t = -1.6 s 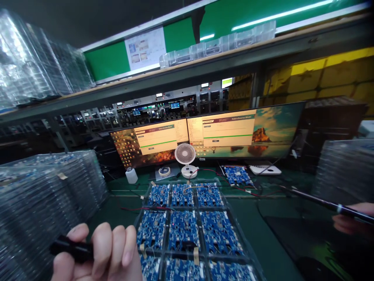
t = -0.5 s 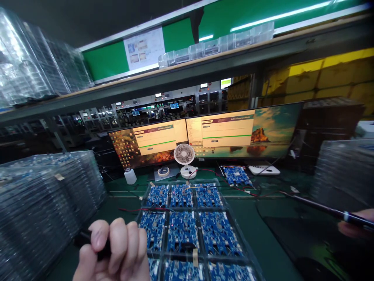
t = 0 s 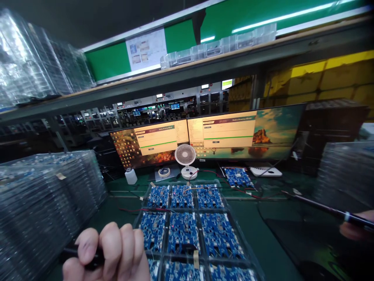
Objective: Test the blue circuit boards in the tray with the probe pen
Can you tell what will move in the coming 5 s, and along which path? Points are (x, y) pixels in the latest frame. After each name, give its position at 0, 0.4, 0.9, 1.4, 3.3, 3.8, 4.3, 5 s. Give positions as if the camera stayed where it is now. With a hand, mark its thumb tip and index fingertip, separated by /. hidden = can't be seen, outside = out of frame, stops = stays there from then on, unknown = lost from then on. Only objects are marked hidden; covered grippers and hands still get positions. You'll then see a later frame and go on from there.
black marker-style probe pen: hidden (275, 228) (203, 213) (198, 216) (198, 193) (199, 193) (206, 191) (234, 211)
black pen cap: hidden (73, 256) (49, 260) (49, 253) hidden hidden hidden (187, 213)

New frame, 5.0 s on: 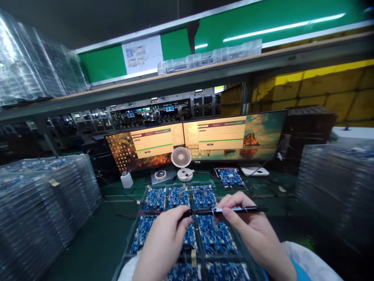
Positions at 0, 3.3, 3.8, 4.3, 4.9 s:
black marker-style probe pen: (229, 210) (272, 243) (269, 242) stops
black pen cap: (186, 214) (249, 239) (248, 239) stops
red and black power cable: (140, 214) (140, 214) (150, 210) stops
left hand: (189, 217)/(193, 212) (164, 215)/(163, 220) (167, 216)/(166, 208) (170, 215)/(171, 215) (173, 219)/(173, 221)
right hand: (225, 206)/(227, 212) (273, 239)/(270, 238) (269, 238)/(266, 238) (267, 236)/(263, 235) (265, 237)/(263, 235)

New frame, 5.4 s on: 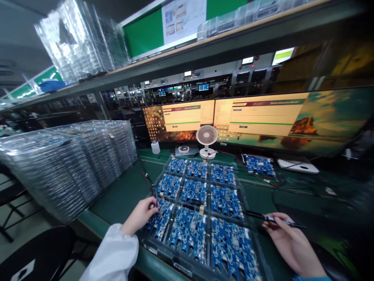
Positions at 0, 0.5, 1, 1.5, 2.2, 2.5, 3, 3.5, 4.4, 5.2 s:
black marker-style probe pen: (279, 222) (278, 223) (279, 224) (277, 223) (274, 221) (273, 221) (274, 220) (278, 217) (274, 216) (284, 216)
black pen cap: (255, 215) (255, 216) (256, 217) (254, 217) (251, 216) (250, 216) (251, 215) (257, 210) (253, 210) (260, 207)
red and black power cable: (152, 187) (151, 188) (153, 190) (140, 188) (140, 186) (142, 186) (140, 187) (143, 188) (149, 190) (149, 190)
red and black power cable: (227, 154) (227, 154) (227, 154) (227, 154) (227, 154) (227, 154) (227, 154) (227, 154) (230, 152) (248, 149)
left hand: (157, 209)/(158, 208) (157, 212)/(158, 212) (157, 213)/(159, 214) (142, 199)/(145, 196) (151, 194)/(153, 192) (152, 195)/(154, 194) (151, 195)/(152, 193) (188, 163)/(190, 161) (204, 161)/(204, 159) (206, 158)/(207, 158)
right hand: (274, 217)/(274, 216) (275, 219)/(275, 217) (274, 219)/(274, 217) (272, 218)/(273, 217) (271, 218)/(271, 216) (270, 217)/(269, 216) (272, 215)/(269, 216) (280, 212)/(277, 214) (277, 210)/(271, 212) (286, 211)/(281, 212)

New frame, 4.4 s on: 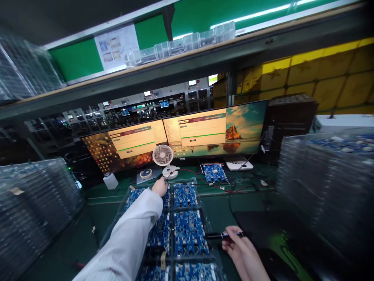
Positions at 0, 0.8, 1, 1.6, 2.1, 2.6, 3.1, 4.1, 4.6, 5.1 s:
black marker-style probe pen: (230, 235) (237, 232) (236, 241) (240, 243) (241, 243) (244, 241) (249, 241) stops
black pen cap: (213, 236) (217, 230) (225, 249) (231, 255) (231, 254) (234, 250) (238, 248) (236, 248) stops
yellow test cable with connector: (179, 183) (179, 183) (179, 191) (199, 236) (196, 230) (200, 230) (208, 218) (208, 220) stops
red and black power cable: (184, 170) (186, 174) (208, 216) stops
left hand: (166, 184)/(166, 181) (166, 181)/(168, 180) (167, 193)/(169, 183) (186, 251)/(193, 240) (186, 240)/(180, 210) (187, 243)/(190, 246) (192, 226)/(193, 227) (192, 225)/(193, 226) (192, 227)/(193, 228) (192, 228)/(193, 230)
right hand: (230, 229)/(228, 230) (237, 227)/(235, 226) (237, 227)/(236, 235) (240, 228)/(227, 217) (242, 229)/(228, 216) (247, 228)/(232, 213) (253, 228)/(241, 215) (250, 229)/(241, 218) (249, 229)/(240, 217) (247, 229)/(238, 217)

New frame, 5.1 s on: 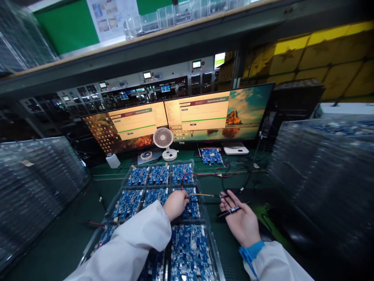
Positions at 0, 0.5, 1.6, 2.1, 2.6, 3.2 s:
black marker-style probe pen: (234, 209) (232, 210) (229, 210) (228, 210) (220, 211) (217, 218)
black pen cap: (223, 214) (222, 215) (221, 219) (220, 219) (223, 229) (222, 238)
red and black power cable: (196, 174) (197, 177) (187, 145) (186, 163) (183, 166) (181, 165)
left hand: (187, 200)/(188, 201) (177, 190)/(185, 188) (180, 154)/(178, 154) (178, 181)/(181, 181) (172, 188)/(175, 186) (172, 186)/(174, 185)
right hand: (236, 200)/(229, 191) (235, 200)/(228, 192) (228, 200)/(226, 201) (229, 200)/(226, 200) (212, 205)/(207, 204) (208, 208)/(199, 203)

